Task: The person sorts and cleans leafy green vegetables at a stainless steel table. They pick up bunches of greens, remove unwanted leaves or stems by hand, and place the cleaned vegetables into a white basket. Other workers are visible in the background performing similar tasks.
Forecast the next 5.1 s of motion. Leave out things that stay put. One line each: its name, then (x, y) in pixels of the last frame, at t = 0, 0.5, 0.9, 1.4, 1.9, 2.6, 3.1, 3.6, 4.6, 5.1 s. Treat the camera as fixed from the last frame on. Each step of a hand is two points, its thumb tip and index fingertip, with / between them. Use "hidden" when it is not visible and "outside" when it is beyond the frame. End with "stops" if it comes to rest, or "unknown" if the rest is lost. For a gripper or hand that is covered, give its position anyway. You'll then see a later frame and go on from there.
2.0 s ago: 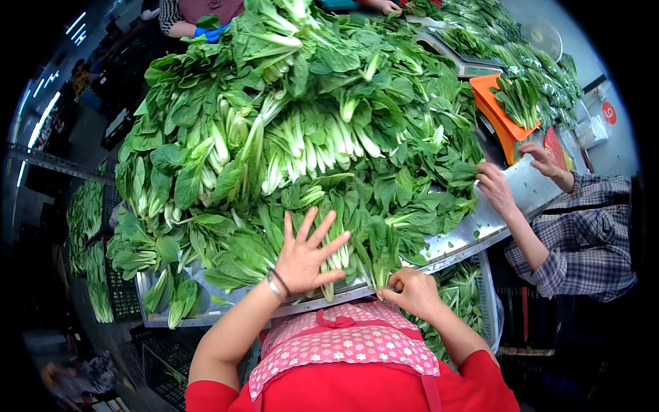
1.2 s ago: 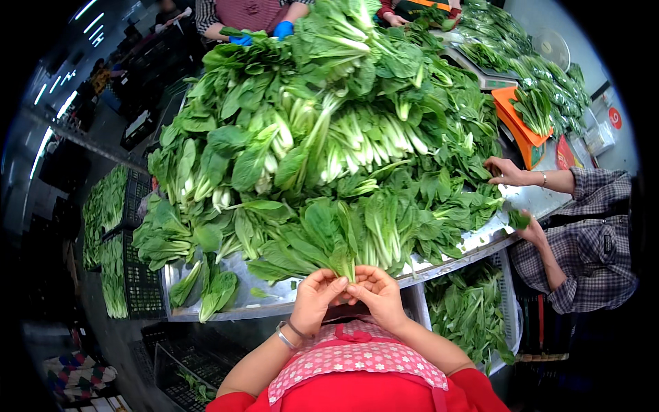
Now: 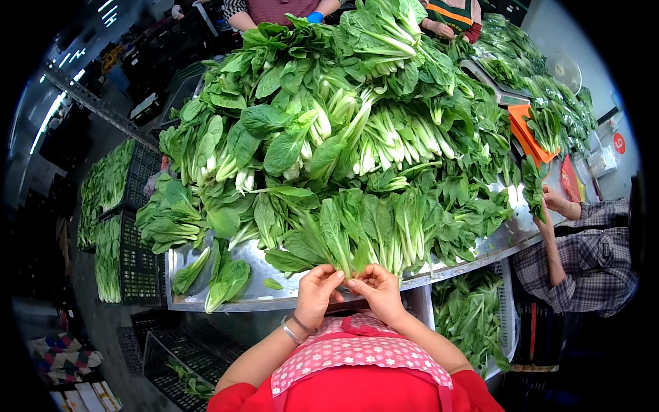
bunch of bok choy: (340, 237) (328, 245) (328, 249) (284, 260) (258, 271) (289, 273) (294, 264) (290, 267) (245, 276) (286, 266)
left hand: (341, 274)/(341, 271) (338, 280)/(334, 275) (330, 289)/(330, 281) (306, 287)/(310, 278) (292, 294)/(289, 275) (330, 283)/(327, 276) (326, 283)/(325, 277) (317, 290)/(324, 275) (288, 284)/(285, 272) (329, 280)/(325, 271)
right hand: (350, 284)/(355, 275) (481, 284)/(472, 282) (342, 276)/(340, 275) (344, 288)/(349, 272) (357, 275)/(361, 265) (342, 290)/(342, 278) (340, 293)/(341, 284) (342, 290)/(338, 286) (347, 276)/(351, 266) (337, 291)/(337, 285)

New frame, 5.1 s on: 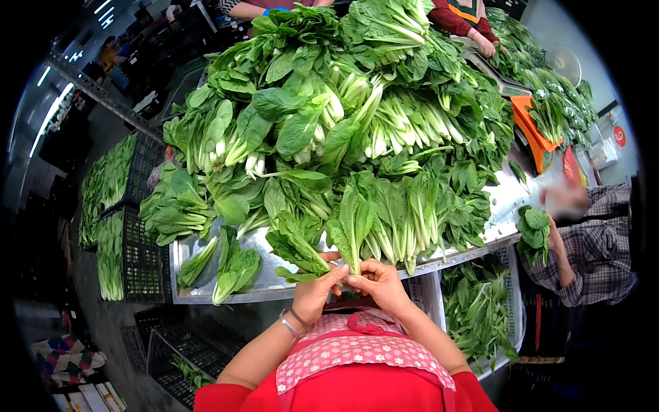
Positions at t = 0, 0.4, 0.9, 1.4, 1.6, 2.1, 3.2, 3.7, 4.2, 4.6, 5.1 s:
bunch of bok choy: (298, 252) (298, 251) (313, 249) (317, 250) (319, 254) (311, 233) (349, 246) (352, 235) (323, 227) (324, 233) (344, 237)
torn bok choy leaf: hidden hidden hidden (400, 242) (420, 267) hidden hidden hidden hidden hidden hidden
left hand: (343, 266)/(338, 258) (342, 266)/(334, 259) (339, 268)/(346, 265) (343, 270)/(352, 262) (350, 277)/(359, 269) (339, 256)/(350, 248) (387, 270)/(386, 253) (378, 263)/(383, 254) (352, 247)/(359, 241) (352, 259)/(362, 250) (378, 266)/(382, 253)
right hand: (350, 277)/(350, 272) (352, 274)/(346, 273) (357, 272)/(360, 265) (362, 275)/(362, 268) (381, 283)/(379, 279) (499, 280)/(483, 274) (406, 269)/(410, 262) (396, 267)/(397, 260) (445, 250)/(445, 250) (430, 246)/(426, 242) (395, 269)/(400, 266)

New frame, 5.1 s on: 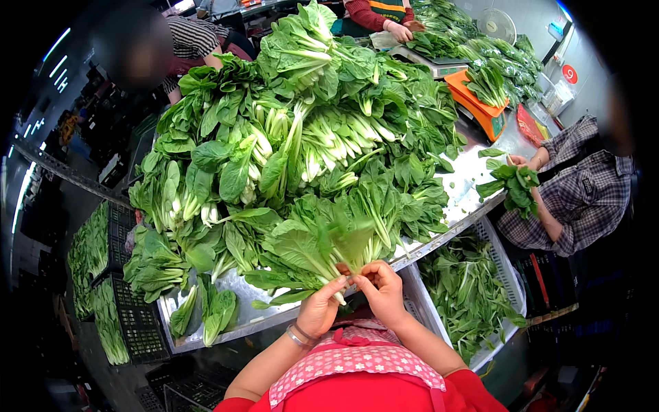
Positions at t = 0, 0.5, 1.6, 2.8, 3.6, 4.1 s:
bunch of bok choy: (303, 260) (309, 252) (298, 264) (301, 245) (310, 251) (311, 252)
right hand: (357, 277)/(362, 274) (364, 274)/(367, 273) (350, 280)/(346, 272) (388, 248)/(394, 242) (353, 279)/(354, 274) (356, 277)/(360, 271)

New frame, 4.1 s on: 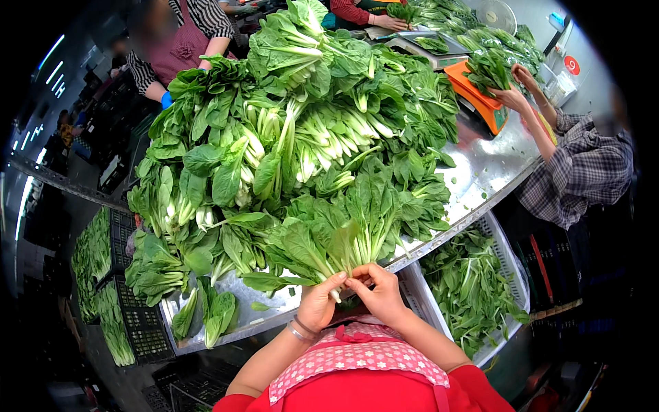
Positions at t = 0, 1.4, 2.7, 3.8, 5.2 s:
bunch of bok choy: (308, 253) (276, 260) (289, 259) (308, 244) (329, 299)
left hand: (337, 272)/(341, 267) (311, 273)/(316, 264) (328, 273)/(333, 264) (338, 267)/(330, 252) (362, 318)/(354, 303)
right hand: (354, 279)/(358, 273) (423, 255)/(427, 247) (366, 260)/(370, 258) (359, 274)/(363, 270) (396, 327)/(396, 323)

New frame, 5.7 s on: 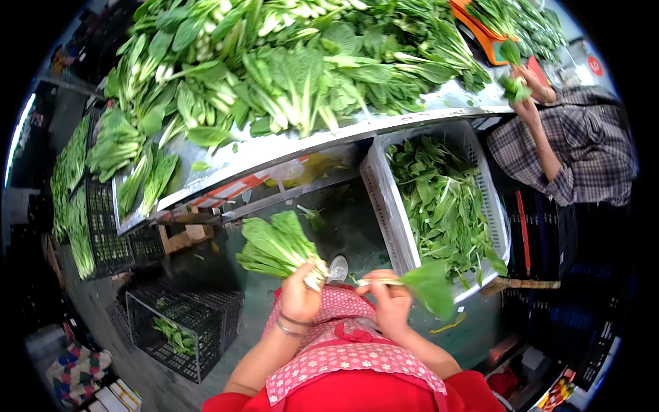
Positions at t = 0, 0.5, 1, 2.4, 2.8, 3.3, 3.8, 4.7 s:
bunch of bok choy: (281, 249) (244, 306) (273, 335) (280, 329) (284, 313) (225, 250) (193, 172) (339, 30)
single head of bok choy: (313, 218) (313, 218) (313, 218) (292, 256) (328, 235) (438, 203) (263, 40) (270, 54)
left hand: (309, 261)/(310, 256) (259, 311)/(253, 304) (281, 331)/(275, 329) (285, 324)/(286, 321) (295, 317)/(291, 311) (254, 272)/(256, 260) (217, 184)/(222, 172) (253, 56)/(264, 49)
right hand: (375, 280)/(370, 279) (337, 269)/(337, 267) (337, 236)/(338, 232) (301, 254)/(304, 251) (347, 236)/(352, 225) (460, 210)/(470, 207) outside (335, 35)/(322, 31)

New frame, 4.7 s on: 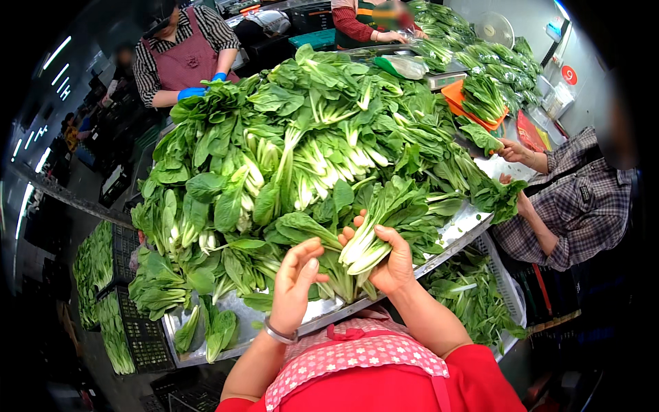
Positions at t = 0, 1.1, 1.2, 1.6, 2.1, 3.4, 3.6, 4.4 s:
bunch of bok choy: (382, 225) (456, 76) (478, 60) (478, 93) stops
single head of bok choy: (307, 229) (307, 229) (307, 229) (307, 229) (307, 229) (332, 250) (331, 249) (313, 265)
left hand: (313, 260)/(318, 244) (360, 264)/(359, 258) (355, 265)/(354, 260) (337, 287)/(334, 283) (321, 295)/(317, 290) (341, 284)/(338, 278) (339, 283)/(331, 276) (335, 294)/(340, 283)
right hand: (379, 228)/(363, 212) (438, 97)/(441, 84) (470, 76)/(474, 70) (464, 108)/(485, 93) (481, 79)/(484, 59) (356, 283)/(351, 284) (354, 284)/(352, 282) (360, 284)/(356, 279)

